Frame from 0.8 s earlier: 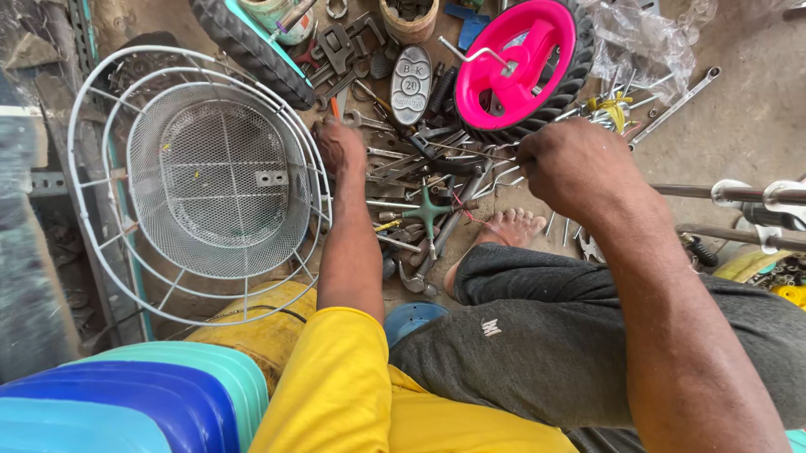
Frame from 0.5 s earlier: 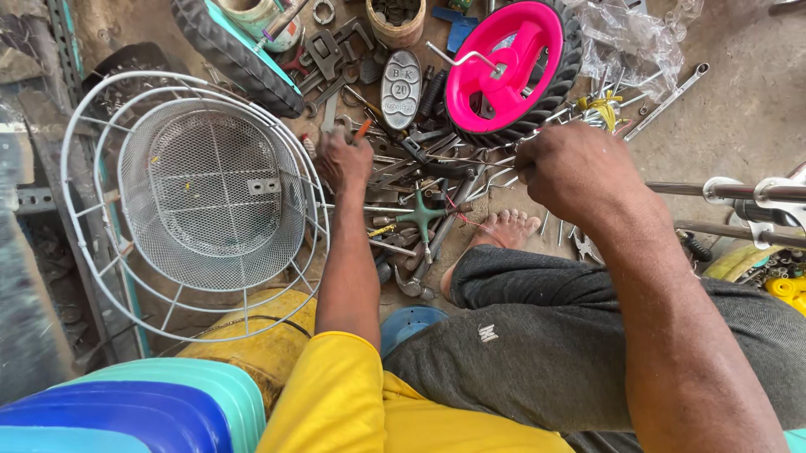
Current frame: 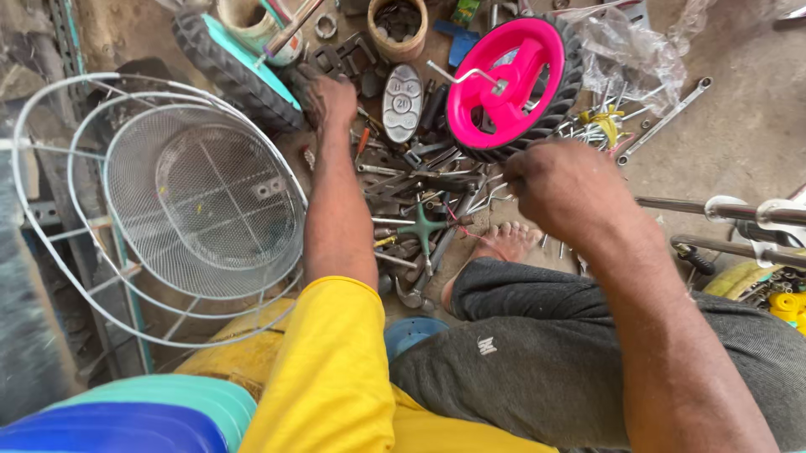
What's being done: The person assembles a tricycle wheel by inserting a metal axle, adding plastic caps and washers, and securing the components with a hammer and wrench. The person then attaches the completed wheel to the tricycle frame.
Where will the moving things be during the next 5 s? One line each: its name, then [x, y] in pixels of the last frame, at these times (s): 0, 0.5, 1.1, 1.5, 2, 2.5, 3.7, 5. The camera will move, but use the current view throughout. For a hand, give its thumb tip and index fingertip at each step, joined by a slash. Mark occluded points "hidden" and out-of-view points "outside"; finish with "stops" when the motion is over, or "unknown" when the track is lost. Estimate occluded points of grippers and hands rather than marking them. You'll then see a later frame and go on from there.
white wire basket: [183, 205] [169, 226] [289, 151] stops
chrome tricycle frame with red wheel: [743, 229] [743, 229] [743, 229] [743, 229] [743, 229] outside outside outside
red-handled pliers: hidden hidden [481, 152] [709, 295] outside outside outside outside
pipe wrench with red handle: [346, 78] [377, 109] stops
left hand: [338, 83]/[299, 73] [338, 149]/[331, 150] [449, 107]/[478, 114] [735, 152]/[756, 163] outside outside outside outside
right hand: [519, 185]/[508, 181] [514, 178]/[501, 179] [494, 200]/[499, 161] [750, 317]/[737, 245] outside outside outside outside

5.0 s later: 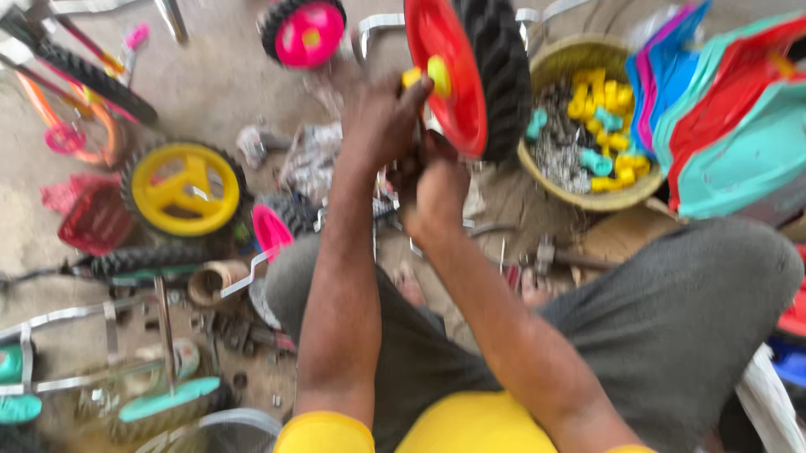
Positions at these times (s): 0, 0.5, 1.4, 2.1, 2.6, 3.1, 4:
chrome tricycle frame with red wheel: [460, 78] [486, 95] [477, 111] [507, 148] [501, 145] [520, 147] [464, 106]
red-handled pliers: [431, 136] [477, 163] hidden hidden hidden hidden hidden
left hand: [430, 76]/[409, 93] [458, 114]/[436, 123] [323, 132]/[323, 116] [423, 133]/[423, 111] [424, 139]/[421, 113] [449, 142]/[438, 121] [341, 73]/[346, 63]
right hand: [429, 139]/[427, 131] [474, 164]/[474, 148] [440, 202]/[455, 166] [453, 199]/[456, 189] [449, 214]/[451, 202] [445, 204]/[448, 191] [456, 200]/[462, 180]

